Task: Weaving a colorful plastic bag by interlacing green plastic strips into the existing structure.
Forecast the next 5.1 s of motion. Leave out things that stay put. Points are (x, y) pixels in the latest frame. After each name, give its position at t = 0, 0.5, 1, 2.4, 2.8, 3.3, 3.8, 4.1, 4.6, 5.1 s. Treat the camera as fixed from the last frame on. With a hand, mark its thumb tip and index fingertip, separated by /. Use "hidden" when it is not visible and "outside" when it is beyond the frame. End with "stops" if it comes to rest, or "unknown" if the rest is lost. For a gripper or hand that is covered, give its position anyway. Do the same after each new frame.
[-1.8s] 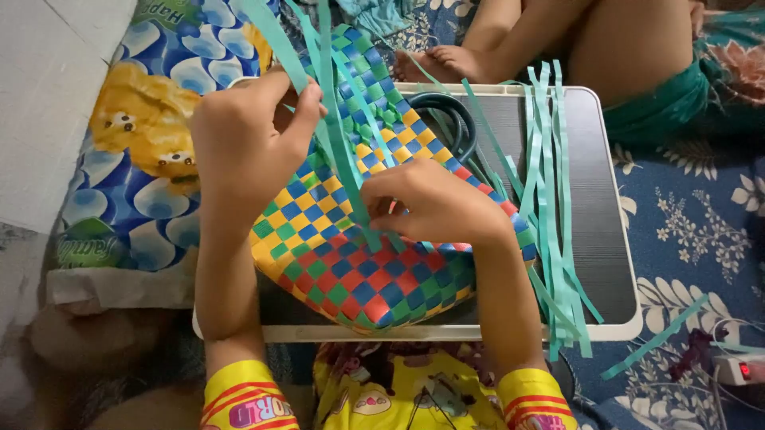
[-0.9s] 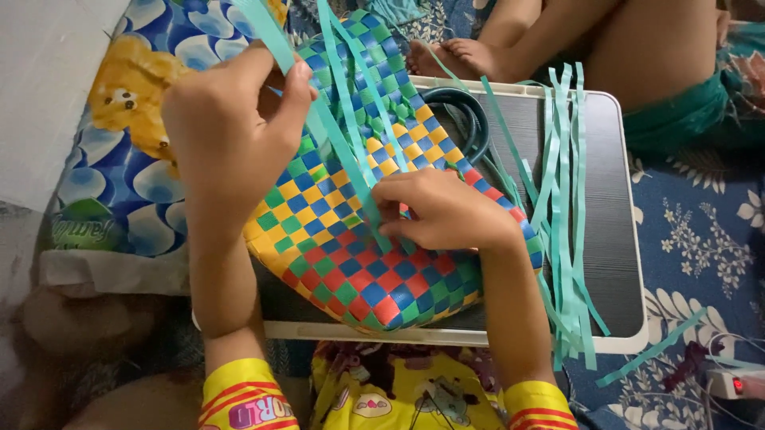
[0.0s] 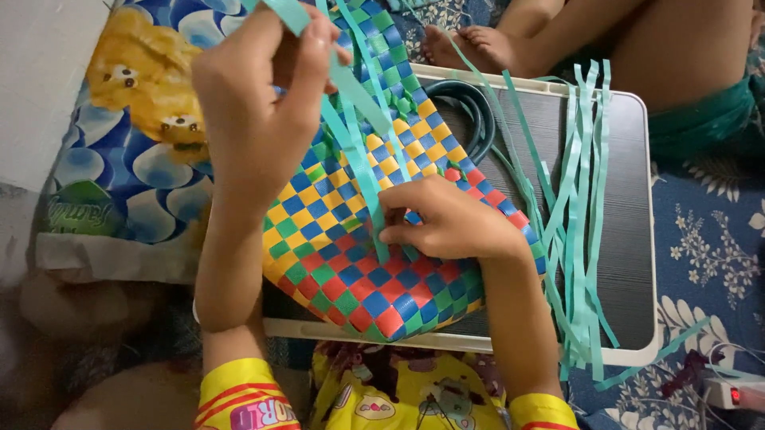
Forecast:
multicolored woven plastic bag: (365, 197) (364, 194) (366, 196) (368, 171) (372, 173) (371, 170) (371, 167) (384, 178) (385, 183) (388, 184)
teal plastic strip: (335, 125) (335, 146) (333, 160) (289, 87) stops
teal plastic strip: (289, 14) (288, 14) (293, 18) (423, 80) (437, 71) (435, 71) (420, 96) (414, 104) stops
teal plastic strip: hidden hidden hidden hidden hidden hidden hidden hidden (575, 187) (669, 135)
teal plastic strip: hidden hidden hidden hidden hidden hidden hidden hidden (575, 187) (669, 135)
teal plastic strip: hidden hidden hidden hidden hidden hidden hidden hidden (575, 187) (669, 135)
left hand: (321, 26)/(336, 37) (326, 41)/(350, 55) (333, 46)/(352, 57) (406, 304)/(418, 286) (398, 359)/(424, 306) (394, 371)/(423, 299) (395, 370)/(422, 302) (394, 376)/(425, 314) (395, 377)/(424, 316) (403, 370)/(435, 315)
right hand: (380, 237)/(394, 238) (385, 242)/(408, 241) (376, 245)/(383, 239) (464, 193)/(470, 193) (451, 204)/(464, 198) (453, 204)/(456, 202) (449, 206)/(448, 214) (575, 136)/(585, 121) (583, 177)/(587, 178) (666, 156)/(653, 161)

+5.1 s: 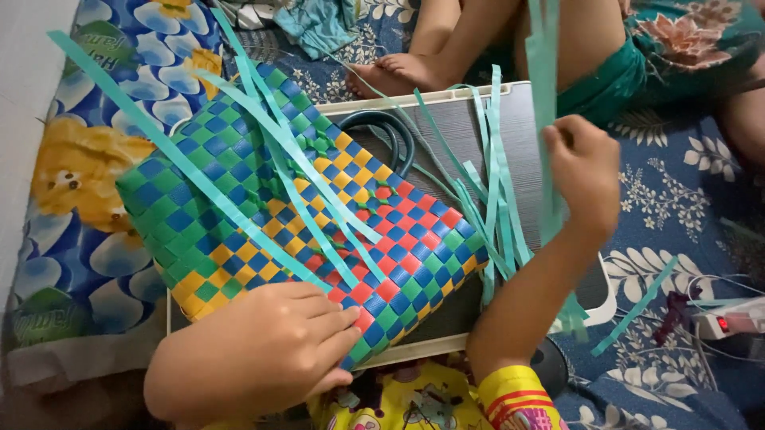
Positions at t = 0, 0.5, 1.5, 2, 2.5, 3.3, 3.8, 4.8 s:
teal plastic strip: (546, 113) (517, 125) (420, 129) (467, 92) (438, 90) (430, 134) (444, 132) (483, 67)
teal plastic strip: (546, 113) (549, 133) (407, 129) (367, 113) (329, 106) (264, 99) (260, 99) (320, 115)
teal plastic strip: (546, 113) (587, 140) (399, 125) (367, 113) (329, 106) (264, 99) (260, 99) (442, 210)
left hand: (349, 386)/(369, 326) (402, 297)/(413, 226) (344, 247)/(353, 290) (348, 228)/(339, 242) (321, 226)/(330, 208) (293, 200)/(289, 203) (292, 210)/(281, 200) (300, 237)/(254, 262)
right hand: (549, 131)/(543, 137) (510, 183)/(526, 235) (351, 237)/(342, 220) (364, 193)/(353, 189) (332, 208)/(324, 228) (302, 236)/(289, 193) (347, 170)/(328, 177) (408, 148)/(408, 149)

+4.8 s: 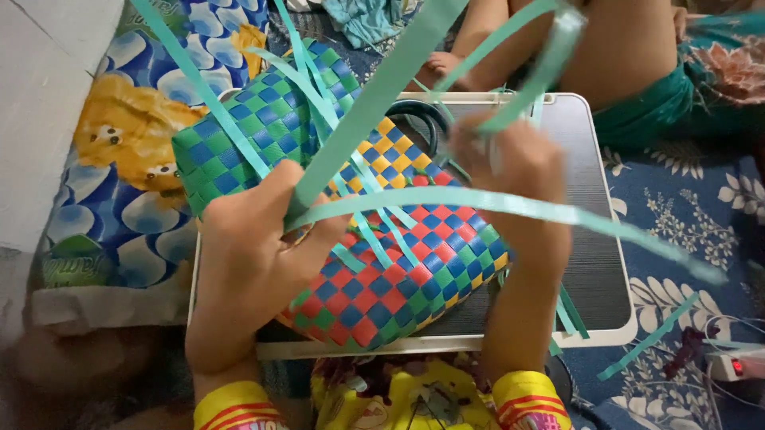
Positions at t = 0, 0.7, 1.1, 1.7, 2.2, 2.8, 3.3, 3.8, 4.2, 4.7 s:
teal plastic strip: (544, 66) (449, 109) (377, 129) (348, 134) (325, 107) stops
teal plastic strip: (382, 90) (330, 76) (336, 122) (346, 122) (429, 107) (446, 119) (544, 124) (515, 112) (514, 118) (484, 96)
teal plastic strip: (490, 201) (276, 92) (365, 85) (394, 91) (503, 99) (523, 170) (476, 73) (502, 99) (501, 109) (516, 120)
left hand: (344, 208)/(297, 226) (274, 126)/(244, 182) (314, 149)/(272, 193) (319, 148)/(277, 182) (365, 191)/(365, 216) (383, 201)/(384, 211) (369, 181)/(367, 178) (373, 193)/(371, 181) (361, 192)/(366, 180) (369, 198)/(370, 182)
right hand: (457, 137)/(458, 138) (400, 218)/(396, 222) (393, 224)/(413, 221) (401, 221)/(402, 219) (382, 192)/(369, 199) (455, 137)/(422, 155) (433, 141)/(428, 132) (403, 166)/(377, 166) (455, 152)/(431, 163) (392, 185)/(384, 182)

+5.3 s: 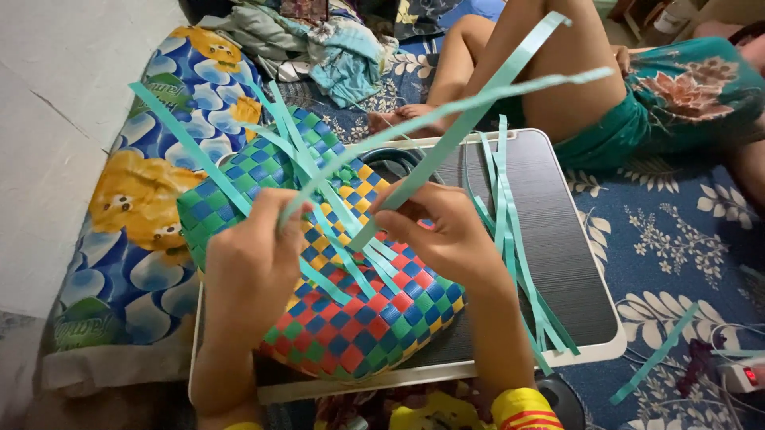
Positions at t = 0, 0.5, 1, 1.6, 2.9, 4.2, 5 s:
multicolored woven plastic bag: (332, 248) (332, 248) (332, 248) (317, 251) (303, 251) stops
teal plastic strip: (466, 122) (403, 141) (302, 168) (308, 180) (256, 227) stops
teal plastic strip: (418, 123) (165, 122) (269, 118) (169, 133) (357, 150) (375, 150) (428, 176)
left hand: (299, 210)/(305, 209) (191, 162)/(216, 174) (201, 172)/(228, 184) (167, 159)/(158, 205) (276, 202)/(264, 235) (292, 209)/(280, 242) (382, 270)/(382, 264)
right hand: (377, 215)/(372, 211) (349, 238)/(344, 236) (326, 288)/(329, 292) (320, 295)/(324, 298) (343, 290)/(345, 281) (319, 289)/(290, 268) (403, 200)/(393, 215)

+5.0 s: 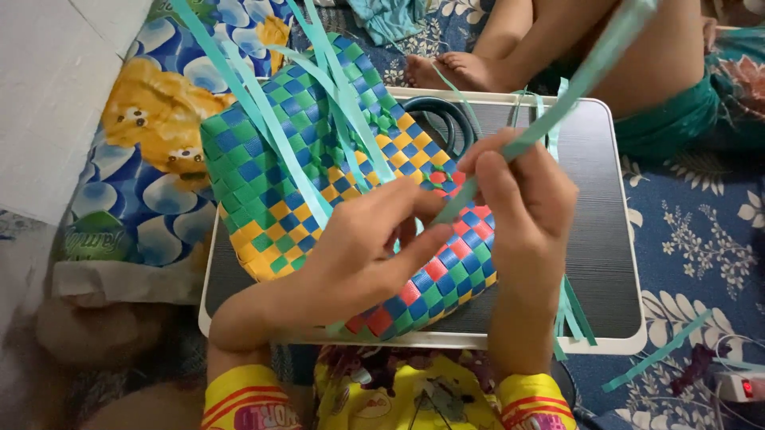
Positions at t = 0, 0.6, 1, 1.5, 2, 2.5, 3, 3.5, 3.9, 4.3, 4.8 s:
multicolored woven plastic bag: (353, 197) (353, 197) (353, 197) (353, 197) (360, 195) (359, 193) (359, 194) (371, 196) stops
teal plastic strip: (538, 129) (359, 112) (319, 116) (353, 129) (380, 151) (343, 169) (324, 156) (324, 156) (281, 106) (214, 167) (227, 200)
darker teal plastic strip: hidden hidden hidden hidden hidden hidden (521, 147) (521, 147) (528, 142) (531, 146) (662, 66)
left hand: (450, 233)/(446, 226) (374, 174)/(407, 164) (341, 151)/(363, 178) (363, 136)/(340, 178) (381, 340)/(346, 324) (379, 353)/(348, 324) (380, 357)/(357, 317) (382, 279)/(369, 214) (363, 192)/(260, 201) (355, 187)/(226, 192) (395, 174)/(331, 149)
right hand: (488, 155)/(467, 172) (356, 250)/(368, 255) (383, 258)/(407, 256) (382, 274)/(410, 258) (397, 271)/(394, 266) (391, 279)/(409, 264) (418, 226)/(418, 219) (531, 171)/(557, 165) (509, 163)/(520, 158) (517, 162)/(535, 173) (587, 110)/(582, 105)

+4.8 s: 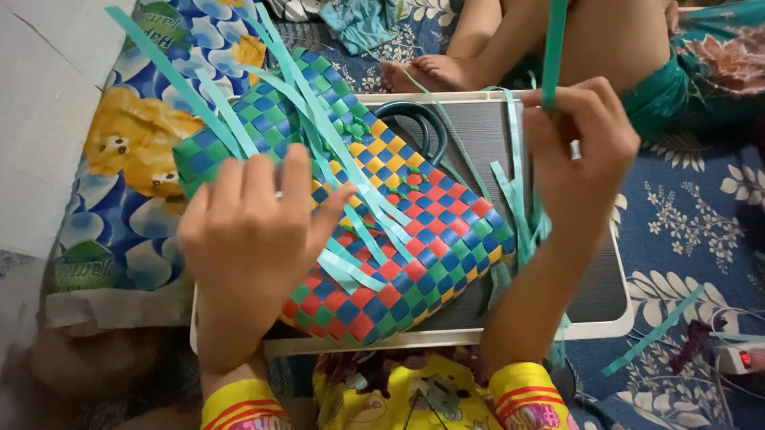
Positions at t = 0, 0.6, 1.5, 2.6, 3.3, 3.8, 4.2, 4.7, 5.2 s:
teal plastic strip: (198, 219) (216, 249) stops
darker teal plastic strip: (553, 60) (231, 269) (255, 137) (355, 131) (347, 121) (306, 124) (316, 117) (373, 128) (367, 123)
left hand: (357, 180)/(289, 161) (374, 208)/(374, 202) (198, 93)/(237, 125) (387, 285)/(390, 259) (385, 279)/(386, 261) (383, 278)/(393, 259) (382, 280)/(390, 259) (383, 279)/(381, 264) (388, 276)/(375, 265)
right hand: (533, 103)/(527, 99) (358, 214)/(334, 210) (409, 241)/(423, 243) (417, 225)/(436, 225) (415, 218)/(420, 226) (409, 220)/(412, 223) (397, 223)/(403, 223) (421, 195)/(416, 204) (407, 216)/(408, 214)

